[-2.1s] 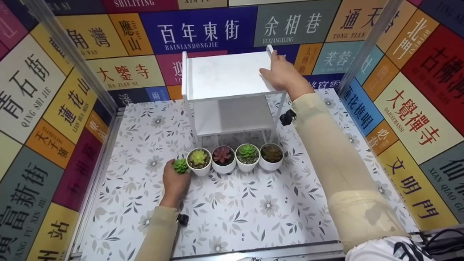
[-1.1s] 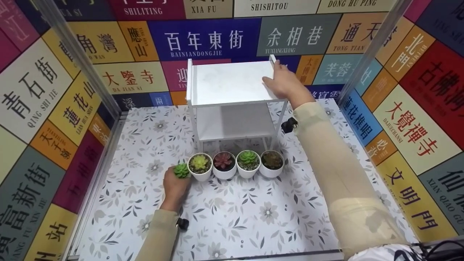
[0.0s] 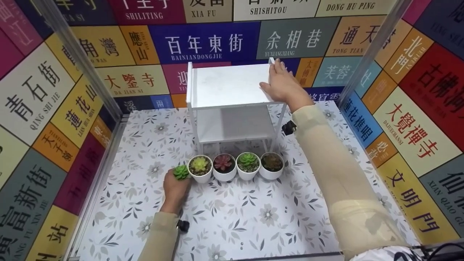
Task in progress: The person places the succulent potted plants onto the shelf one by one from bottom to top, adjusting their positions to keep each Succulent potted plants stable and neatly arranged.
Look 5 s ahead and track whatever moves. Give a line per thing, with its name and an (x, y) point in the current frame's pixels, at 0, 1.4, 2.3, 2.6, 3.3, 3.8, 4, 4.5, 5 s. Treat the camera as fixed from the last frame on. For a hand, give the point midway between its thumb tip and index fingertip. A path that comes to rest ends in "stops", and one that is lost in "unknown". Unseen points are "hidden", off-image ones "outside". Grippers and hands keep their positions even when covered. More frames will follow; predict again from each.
small bright green succulent in white pot: (181, 173) (175, 170) (187, 161) (191, 159) (196, 150) (197, 146) (197, 145) (200, 144) (201, 143)
left hand: (190, 171) (184, 166) (194, 159) (198, 156) (203, 147) (204, 143) (205, 142) stops

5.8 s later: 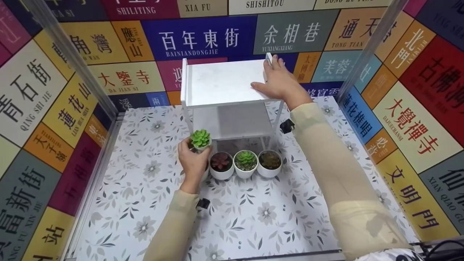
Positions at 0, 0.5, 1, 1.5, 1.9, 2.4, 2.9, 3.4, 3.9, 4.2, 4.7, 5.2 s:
small bright green succulent in white pot: (200, 140) (202, 138) (203, 136) (203, 135) (203, 134) (203, 132) stops
left hand: (207, 138) (208, 137) (210, 136) (209, 136) (208, 136) (207, 136) (205, 136) (203, 136) (202, 140) (199, 142) (198, 146) (196, 152)

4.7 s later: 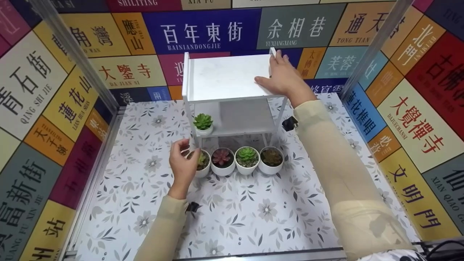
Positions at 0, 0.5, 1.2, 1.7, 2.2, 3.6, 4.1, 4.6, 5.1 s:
left hand: (199, 142) (197, 148) (198, 153) (200, 156) (202, 158) stops

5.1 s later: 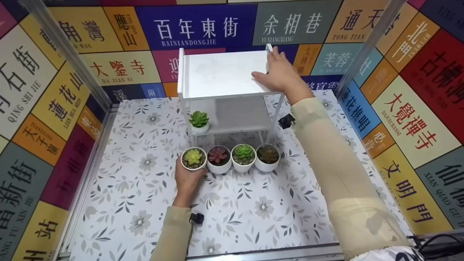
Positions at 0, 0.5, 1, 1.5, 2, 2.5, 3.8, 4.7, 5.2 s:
yellow-green succulent in white pot: (194, 160) (193, 160) (193, 161) (193, 160) (195, 159) (197, 156) (201, 147) (211, 140) (211, 136)
left hand: (201, 158) (201, 158) (201, 159) (200, 159) (201, 157) (202, 153) (206, 145) (217, 138) (217, 135)

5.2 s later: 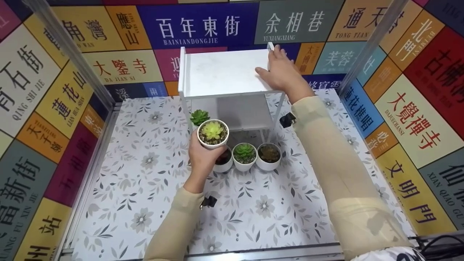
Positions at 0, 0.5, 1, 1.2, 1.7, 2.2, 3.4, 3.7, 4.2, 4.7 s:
yellow-green succulent in white pot: (212, 135) (211, 131) (215, 130) (217, 129) (227, 141) (225, 134) (223, 125) (223, 124) (223, 120) (222, 119)
left hand: (218, 133) (217, 129) (221, 128) (222, 128) (229, 137) (227, 132) (226, 122) (225, 121) stops

